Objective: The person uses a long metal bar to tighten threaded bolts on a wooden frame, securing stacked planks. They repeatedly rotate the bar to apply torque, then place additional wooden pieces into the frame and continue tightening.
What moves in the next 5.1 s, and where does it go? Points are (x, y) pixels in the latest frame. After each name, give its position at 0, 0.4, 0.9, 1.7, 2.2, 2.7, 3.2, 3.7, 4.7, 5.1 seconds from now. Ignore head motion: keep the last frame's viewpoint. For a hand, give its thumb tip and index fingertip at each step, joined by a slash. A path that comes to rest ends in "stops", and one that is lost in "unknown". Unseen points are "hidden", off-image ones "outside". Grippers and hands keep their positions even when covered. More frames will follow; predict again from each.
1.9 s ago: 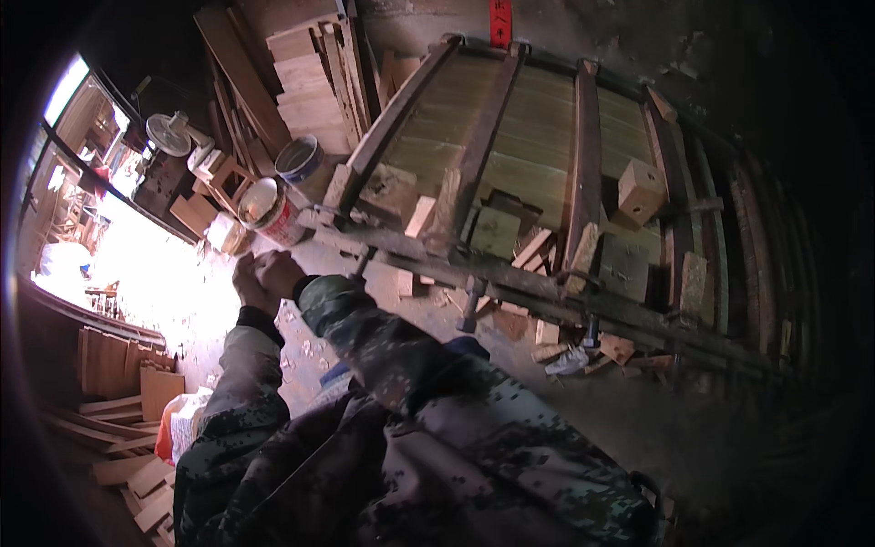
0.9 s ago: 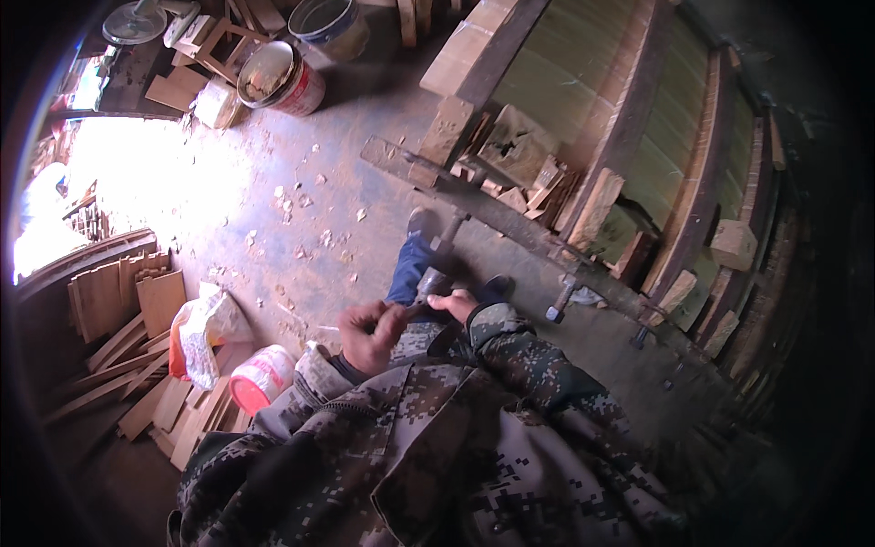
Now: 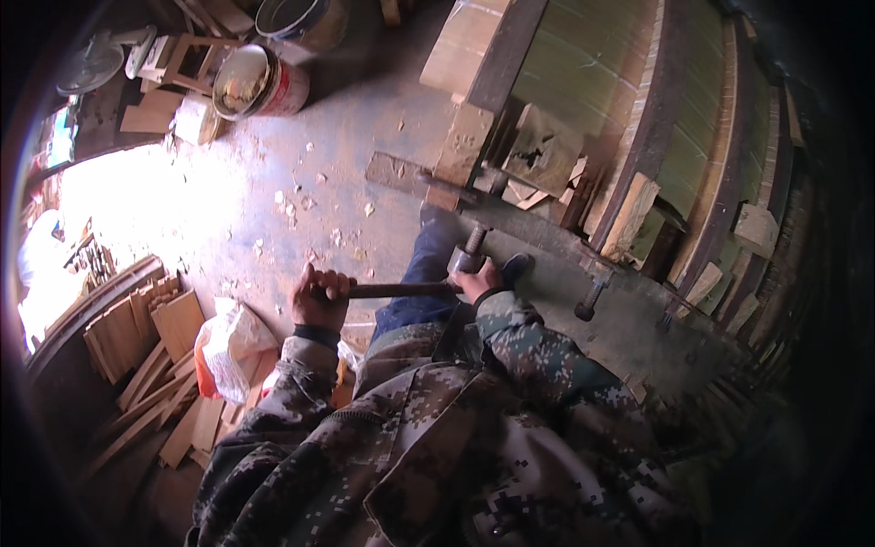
long metal bar with socket (T-wrench): (403, 290) (457, 263) (458, 265) (419, 297) (438, 337) (503, 319) (517, 319) (521, 323) (492, 353) (577, 309)
threaded steel bolt: (591, 297) (591, 297) (591, 297) (591, 297) (591, 297) (591, 297) (591, 297) (585, 292) (623, 321) (602, 302)
left hand: (306, 261)/(317, 288) (311, 264)/(323, 283) (309, 271)/(324, 292) (355, 301)/(358, 319) (366, 307)/(361, 334) (426, 282)/(426, 281) (432, 276)/(440, 280) (432, 278)/(436, 286) (445, 346)/(473, 326) (490, 337)/(485, 331)
right hand: (457, 273)/(482, 263) (352, 300)/(352, 288) (328, 288)/(325, 264) (461, 268)/(464, 262) (479, 313)/(482, 305) (553, 317)/(565, 307) (557, 315)/(575, 308) (575, 342)/(576, 337) (460, 352)/(468, 354) (442, 331)/(441, 323)

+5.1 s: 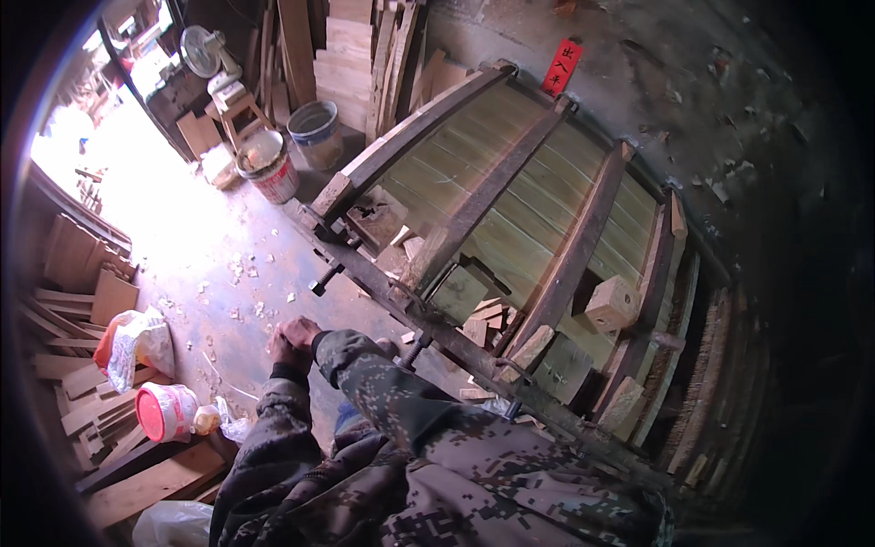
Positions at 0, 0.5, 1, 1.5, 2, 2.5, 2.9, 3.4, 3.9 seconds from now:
long metal bar with socket (T-wrench): (399, 364) (410, 358) (380, 366) (350, 397) (302, 343) (271, 308) (278, 312) (283, 305) (284, 306)
left hand: (303, 327)/(305, 328) (286, 333)/(302, 335) (347, 374)/(358, 366) (307, 357)/(306, 372) (236, 294)/(237, 309) (227, 272)/(233, 273) (237, 270)/(239, 275) (243, 270)/(251, 268) (246, 255)/(244, 260)
right hand: (280, 334)/(285, 334) (296, 344)/(292, 339) (390, 354)/(380, 360) (373, 400)/(383, 398) (339, 342)/(349, 346) (302, 309)/(326, 322) (306, 311)/(326, 320) (308, 304)/(337, 311) (322, 343)/(330, 342)

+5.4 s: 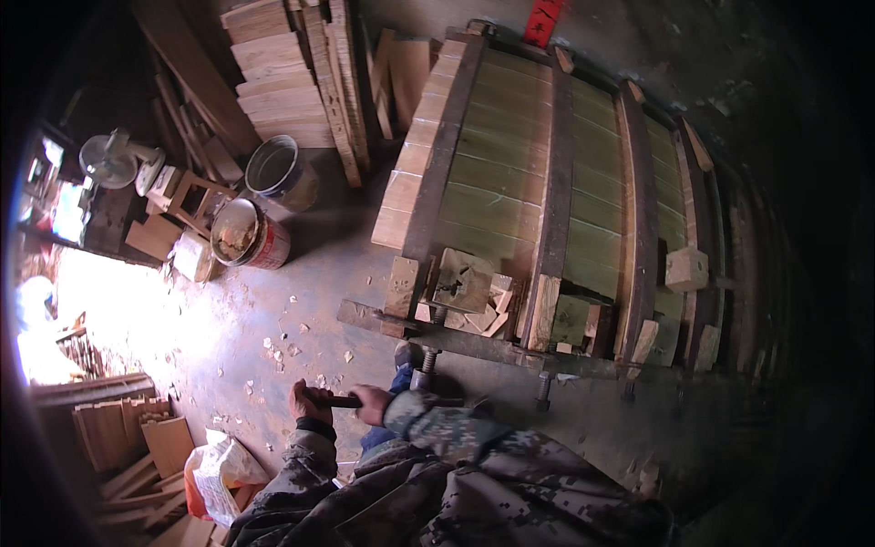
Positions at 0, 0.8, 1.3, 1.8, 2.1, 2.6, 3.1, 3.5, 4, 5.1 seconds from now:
long metal bar with socket (T-wrench): (344, 402) (401, 430) (475, 435) (481, 423) (463, 425) (466, 417) (485, 429) (472, 448) (570, 431) (606, 432)
threaded steel bolt: (544, 391) (544, 391) (544, 391) (539, 384) (524, 385) (530, 383) (544, 390) stops
left hand: (298, 380)/(305, 394) (337, 381)/(338, 392) (406, 419)/(411, 425) (386, 400)/(400, 414) (377, 406)/(387, 417) (361, 410)/(378, 418) (378, 418)/(395, 429) (380, 411)/(394, 424) (503, 421)/(506, 426) (591, 438)/(601, 446)
right hand: (362, 405)/(358, 395) (446, 425)/(458, 422) (512, 413)/(528, 403) (521, 412)/(535, 392) (552, 424)/(553, 412) (604, 439)/(603, 433) (533, 417)/(534, 401) (515, 440)/(522, 431) (599, 420)/(605, 409) (612, 416)/(616, 400)

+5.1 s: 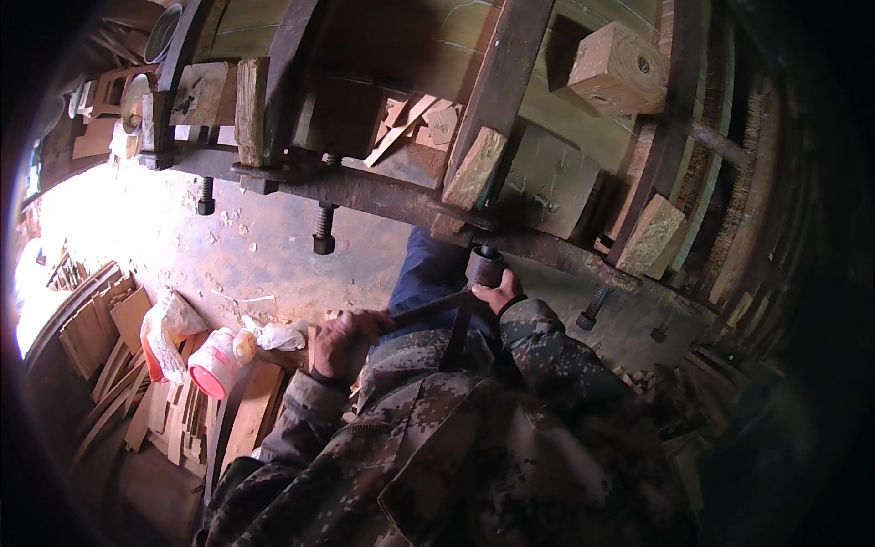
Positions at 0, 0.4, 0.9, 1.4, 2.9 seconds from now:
long metal bar with socket (T-wrench): (428, 310) (473, 286) (470, 275) (520, 345) (533, 360)
threaded steel bolt: (487, 252) (487, 255) (483, 243) (538, 298) (535, 284)
left hand: (343, 317)/(373, 334) (310, 312)/(354, 294) (325, 311)/(337, 295) (471, 375)/(467, 363) (524, 353)/(517, 361)
right hand: (472, 287)/(495, 265) (327, 337)/(346, 336) (327, 326)/(329, 316) (480, 405)/(472, 389) (524, 339)/(515, 351)

